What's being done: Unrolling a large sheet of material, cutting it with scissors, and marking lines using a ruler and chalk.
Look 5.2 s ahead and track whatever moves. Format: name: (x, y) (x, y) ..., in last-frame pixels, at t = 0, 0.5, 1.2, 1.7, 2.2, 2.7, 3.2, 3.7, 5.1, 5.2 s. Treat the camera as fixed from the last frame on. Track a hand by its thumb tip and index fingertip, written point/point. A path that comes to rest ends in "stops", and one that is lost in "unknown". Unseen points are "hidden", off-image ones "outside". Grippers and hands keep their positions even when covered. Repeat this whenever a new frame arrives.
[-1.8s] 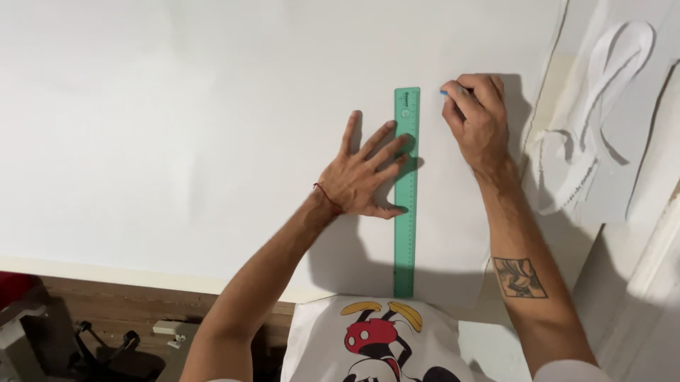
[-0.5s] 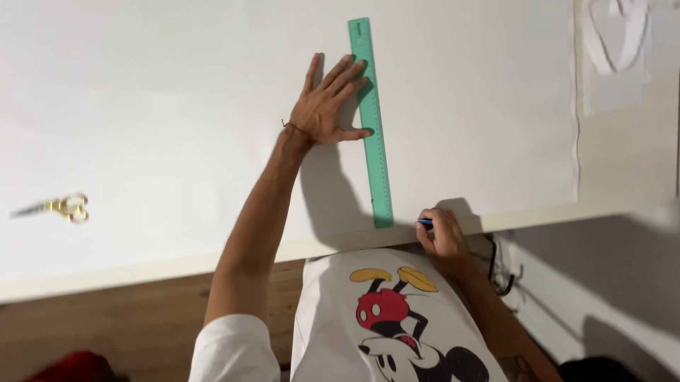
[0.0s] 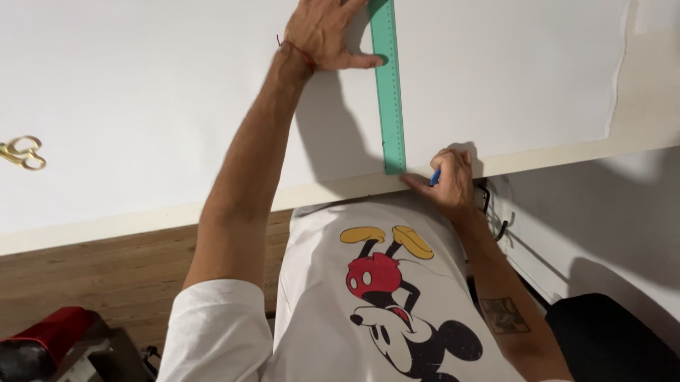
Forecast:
green plastic ruler: hidden hidden (375, 38) (374, 32) (374, 30) (376, 36) (375, 33) (375, 21) (372, 17) (372, 16)
blue tailor's chalk: (436, 177) (497, 107) outside outside outside outside outside outside outside outside
right hand: (403, 181)/(437, 173) (501, 102)/(499, 107) outside outside outside outside outside outside outside outside

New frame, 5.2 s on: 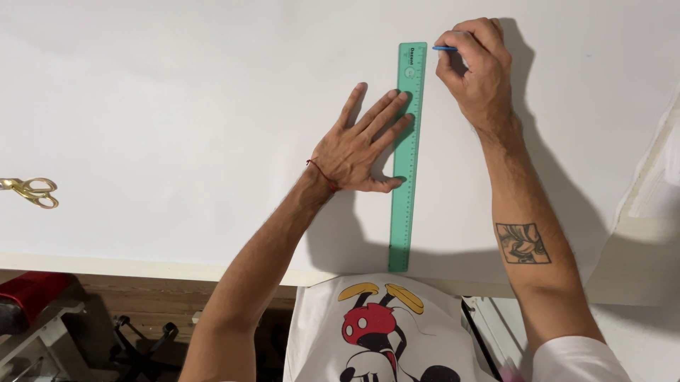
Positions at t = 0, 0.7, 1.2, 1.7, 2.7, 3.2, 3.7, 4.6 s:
green plastic ruler: (406, 161) (401, 165) (401, 168) (407, 172) (364, 167) (364, 167) (364, 167) (356, 177)
blue tailor's chalk: (444, 48) (441, 51) (437, 51) (505, 9) (370, 179) (371, 203) (408, 191) (388, 213)
left hand: (409, 180)/(410, 114) (405, 184)/(401, 120) (406, 189)/(402, 122) (421, 210)/(418, 168) (343, 277)/(328, 253) (316, 306)/(307, 285) (376, 259)/(370, 240) (373, 255)/(376, 229)
right hand: (448, 50)/(439, 45) (454, 45)/(438, 44) (447, 45)/(439, 43) (501, 14)/(505, 2) (366, 182)/(368, 175) (359, 204)/(365, 194) (398, 194)/(398, 184) (379, 213)/(376, 199)

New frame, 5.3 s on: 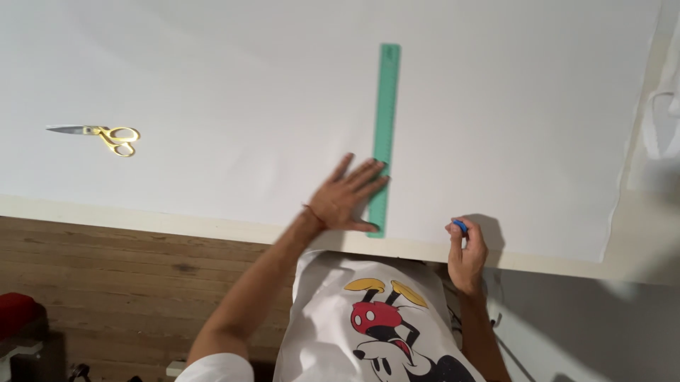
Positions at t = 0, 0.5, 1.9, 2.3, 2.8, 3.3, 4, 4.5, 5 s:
green plastic ruler: (384, 141) (362, 150) (353, 126) (332, 129) (334, 142) (332, 141) (329, 119) (325, 110) (325, 103)
blue tailor's chalk: (460, 226) (437, 226) (410, 84) (419, 95) (425, 104) (420, 100) (358, 39) (353, 42) (353, 41)
left hand: (380, 237)/(389, 178) (356, 235)/(369, 176) (355, 168)/(355, 107) (334, 167)/(337, 109) (338, 171)/(339, 112) (336, 171)/(338, 111) (334, 164)/(335, 106) (335, 159)/(334, 104) (334, 156)/(335, 104)
right hand: (455, 224)/(455, 219) (432, 223)/(432, 218) (411, 88)/(409, 81) (416, 95)/(415, 93) (421, 101)/(418, 103) (418, 99)/(417, 101) (358, 40)/(353, 37) stops

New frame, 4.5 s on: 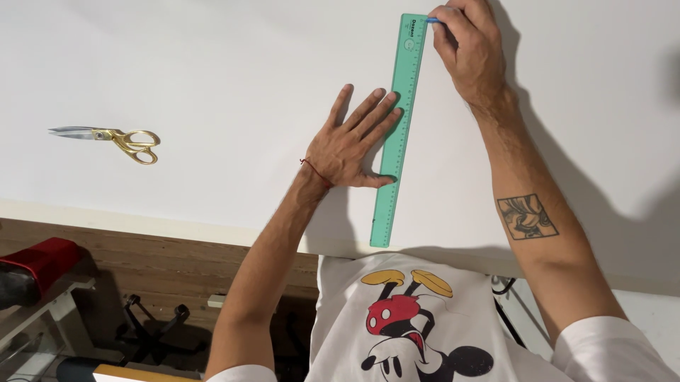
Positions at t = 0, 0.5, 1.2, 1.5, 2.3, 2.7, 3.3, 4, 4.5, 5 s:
green plastic ruler: (396, 136) (397, 131) (398, 126) (401, 124) (398, 125) (399, 124) (393, 123) (392, 125) (395, 141) (307, 175)
blue tailor's chalk: (435, 20) (435, 20) (439, 24) (439, 25) (453, 6) (439, 11) (439, 10) (441, 8) (505, 21) (420, 244)
left hand: (398, 183)/(400, 109) (398, 182)/(401, 109) (401, 176)/(403, 103) (402, 175)/(405, 101) (400, 175)/(404, 101) (401, 173)/(404, 101) (402, 177)/(392, 102) (400, 177)/(392, 102) (402, 187)/(395, 106) (318, 209)/(301, 140)
right hand: (439, 18)/(432, 16) (447, 17)/(434, 15) (447, 23)/(436, 17) (447, 24)/(437, 19) (454, 8)/(447, 0) (445, 8)/(438, 2) (452, 6)/(439, 1) (454, 1)/(440, 1) (496, 20)/(492, 17) (424, 247)/(417, 240)

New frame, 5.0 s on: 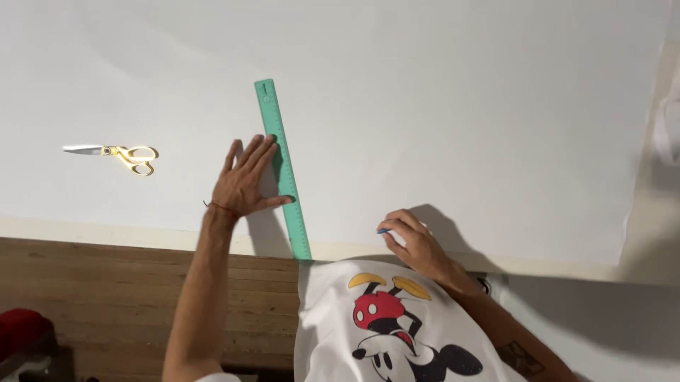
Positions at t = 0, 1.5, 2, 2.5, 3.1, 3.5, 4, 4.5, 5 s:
green plastic ruler: (284, 173) (274, 155) (267, 148) (268, 141) (265, 140) (265, 138) (263, 139) (263, 136) (264, 130)
blue tailor's chalk: (384, 230) (311, 222) (308, 141) (275, 52) (277, 52) (275, 52) (274, 54) (294, 41) (290, 40)
left hand: (293, 203)/(279, 144) (270, 181)/(267, 118) (256, 181)/(266, 115) (263, 178)/(262, 115) (259, 175)/(260, 115) (259, 175)/(259, 114) (258, 175)/(259, 114) (258, 169)/(258, 107) (258, 166)/(260, 106)
right hand: (387, 232)/(381, 227) (307, 223)/(307, 218) (302, 142)/(307, 136) (272, 50)/(273, 49) (279, 52)/(274, 49) (279, 49)/(272, 48) (279, 51)/(273, 47) (287, 37)/(290, 38) (283, 36)/(287, 39)

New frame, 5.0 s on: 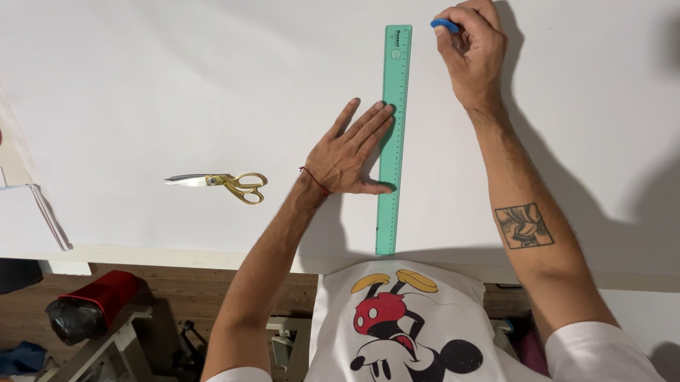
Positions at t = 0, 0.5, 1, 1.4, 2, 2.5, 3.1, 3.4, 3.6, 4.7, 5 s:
green plastic ruler: (392, 143) (392, 144) (392, 144) (386, 147) (385, 147) (387, 151) (333, 160) (324, 157) (324, 157) (288, 162) (285, 163)
blue tailor's chalk: (445, 24) (424, 26) (420, 27) (417, 28) (414, 30) (434, 20) (425, 242) hidden hidden (318, 255) (317, 258)
gold-handled scissors: (222, 181) (222, 181) (222, 181) (222, 181) (222, 181) (222, 181) (222, 181) (222, 181) (216, 185) (100, 185) (100, 185)
left hand: (397, 195)/(392, 117) (396, 194)/(391, 116) (397, 194)/(390, 115) (394, 197)/(381, 117) (393, 197)/(382, 118) (393, 199)/(378, 120) (339, 202)/(330, 133) (302, 182)/(289, 153) (266, 197)/(265, 178) (266, 223)/(269, 153) (263, 223)/(267, 153)
right hand: (438, 22)/(436, 21) (423, 25)/(417, 21) (423, 27)/(415, 22) (430, 26)/(416, 24) (426, 24)/(412, 24) (434, 20)/(427, 16) (420, 244)/(417, 236) (353, 265)/(350, 262) (338, 261)/(336, 257) (316, 257)/(316, 248) (316, 261)/(316, 250)

